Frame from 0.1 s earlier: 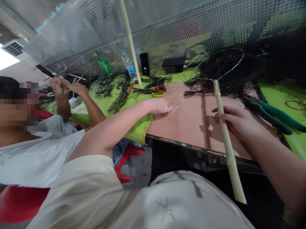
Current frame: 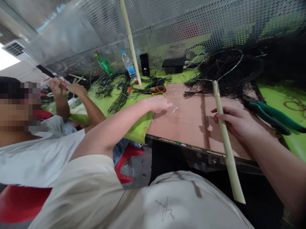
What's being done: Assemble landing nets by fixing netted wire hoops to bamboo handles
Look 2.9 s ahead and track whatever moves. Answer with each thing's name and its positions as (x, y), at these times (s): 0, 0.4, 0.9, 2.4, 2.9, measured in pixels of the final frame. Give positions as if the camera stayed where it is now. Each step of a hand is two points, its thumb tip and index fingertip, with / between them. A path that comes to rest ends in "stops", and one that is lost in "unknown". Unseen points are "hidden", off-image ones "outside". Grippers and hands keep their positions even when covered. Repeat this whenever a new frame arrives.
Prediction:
bamboo handle with netted wire hoop: hidden hidden hidden (227, 87) (240, 89)
short thin silver wire: (175, 109) (175, 109) (169, 87) (191, 100) hidden
left hand: (162, 110)/(166, 110) (166, 113)/(171, 110) (162, 93)/(169, 86) (182, 103)/(186, 102) (262, 74)/(258, 74)

